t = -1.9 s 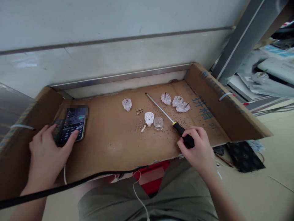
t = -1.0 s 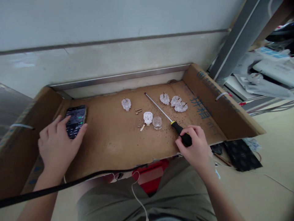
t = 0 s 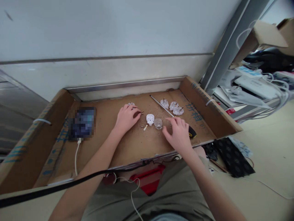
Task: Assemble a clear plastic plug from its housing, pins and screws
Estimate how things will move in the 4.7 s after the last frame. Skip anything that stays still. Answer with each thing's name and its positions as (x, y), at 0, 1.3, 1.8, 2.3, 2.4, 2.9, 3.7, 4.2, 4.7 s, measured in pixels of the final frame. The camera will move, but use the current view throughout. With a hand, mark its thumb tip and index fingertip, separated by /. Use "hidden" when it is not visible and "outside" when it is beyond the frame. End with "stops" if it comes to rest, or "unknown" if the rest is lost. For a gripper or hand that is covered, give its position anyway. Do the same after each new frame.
clear plastic plug housing: (158, 123) (151, 109) (151, 109) (149, 109) (149, 109) (154, 107) (150, 108) (150, 111) (151, 114)
brass plug pin: (142, 114) (142, 114) (142, 114) (142, 114) (142, 114) (142, 114) (147, 109) (148, 110) hidden
left hand: (140, 114)/(140, 113) (138, 115)/(138, 115) (142, 112)/(143, 112) (143, 111)/(144, 108) (144, 111)/(144, 108) (140, 112)/(140, 110) (143, 111)/(145, 110) (142, 113)/(148, 110) (144, 114)/(150, 112)
right hand: (167, 127)/(167, 120) (149, 110)/(151, 106) (148, 110)/(149, 106) (147, 111)/(147, 108) (146, 111)/(146, 108) (154, 104)/(153, 103) (152, 106)/(151, 105) (151, 106)/(150, 105) (151, 107)/(149, 106)

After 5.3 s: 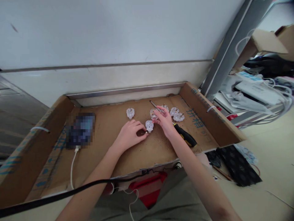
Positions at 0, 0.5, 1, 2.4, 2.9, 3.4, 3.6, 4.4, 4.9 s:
clear plastic plug housing: (154, 114) (148, 115) (151, 115) (151, 113) (150, 114) (149, 115) (147, 114) (150, 118) (157, 111)
flat brass plug pin: (147, 133) (142, 113) (149, 113) hidden hidden hidden hidden hidden hidden
left hand: (148, 133)/(146, 132) (142, 115)/(143, 112) (148, 114)/(148, 113) (95, 127)/(83, 120) (92, 131)/(79, 127) (94, 124)/(76, 114) (123, 115)/(116, 105) (146, 114)/(147, 114) (152, 129)/(150, 122)
right hand: (155, 110)/(155, 107) (150, 114)/(149, 109) (149, 117)/(149, 109) (151, 120)/(149, 108) (151, 120)/(148, 110) (150, 121)/(148, 110) (148, 120)/(149, 109) (151, 115)/(147, 112) (160, 107)/(155, 109)

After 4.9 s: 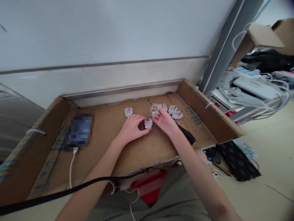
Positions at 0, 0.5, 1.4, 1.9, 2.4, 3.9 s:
clear plastic plug housing: (155, 110) (153, 112) (146, 116) (145, 117) (144, 116) (132, 115)
white plastic plug half: (148, 123) (150, 123) (142, 116) (142, 113) (144, 112) (133, 112)
left hand: (150, 129)/(148, 121) (153, 130)/(148, 119) (145, 122)/(144, 111) (144, 119)/(142, 109) (142, 115)/(143, 109) (129, 111)/(130, 105)
right hand: (158, 106)/(152, 108) (155, 107)/(151, 109) (146, 117)/(145, 113) (146, 117)/(145, 112) (147, 115)/(146, 111) (183, 138)/(183, 131)

